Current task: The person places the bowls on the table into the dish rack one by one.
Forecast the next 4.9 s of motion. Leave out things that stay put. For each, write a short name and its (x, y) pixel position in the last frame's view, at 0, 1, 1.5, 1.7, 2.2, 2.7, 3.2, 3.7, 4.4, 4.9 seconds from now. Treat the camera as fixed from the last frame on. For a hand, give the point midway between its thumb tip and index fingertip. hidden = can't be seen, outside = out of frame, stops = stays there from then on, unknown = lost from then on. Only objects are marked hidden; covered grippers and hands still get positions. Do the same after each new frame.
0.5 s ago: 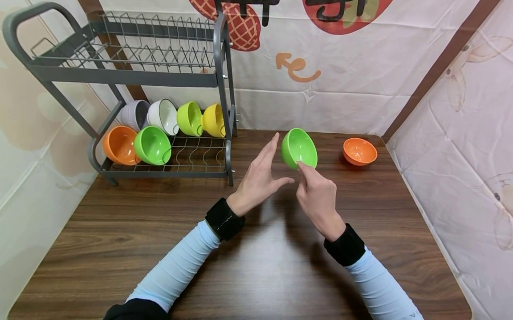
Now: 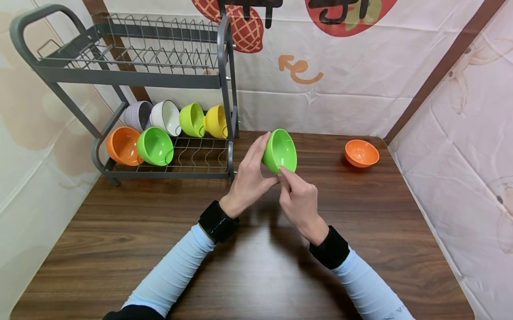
green plastic bowl: (281, 151) (193, 144) (178, 147) (182, 148) stops
left hand: (267, 156) (185, 150) (173, 148) (175, 149) (177, 149) (175, 149) (173, 149) (184, 143) (242, 176) (276, 170)
right hand: (269, 172) (235, 178) (229, 184) (230, 182) (228, 181) (227, 181) (229, 181) (238, 177) (258, 180) (319, 157)

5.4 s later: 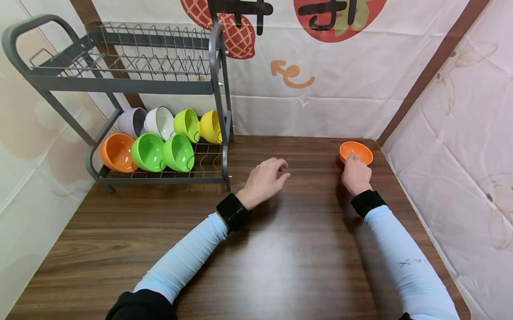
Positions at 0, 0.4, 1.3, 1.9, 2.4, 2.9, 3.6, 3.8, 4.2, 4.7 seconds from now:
small orange bowl: (356, 153) (353, 153) (329, 152) (315, 152) (300, 151) (284, 146) (236, 146) (214, 147) (196, 148) (201, 152)
left hand: (278, 172) (276, 171) (277, 165) (278, 160) (277, 157) (268, 149) (229, 151) (212, 152) (196, 151) (197, 154)
right hand: (338, 163) (337, 167) (315, 167) (298, 166) (285, 166) (268, 161) (235, 164) (231, 167) (226, 178) (223, 183)

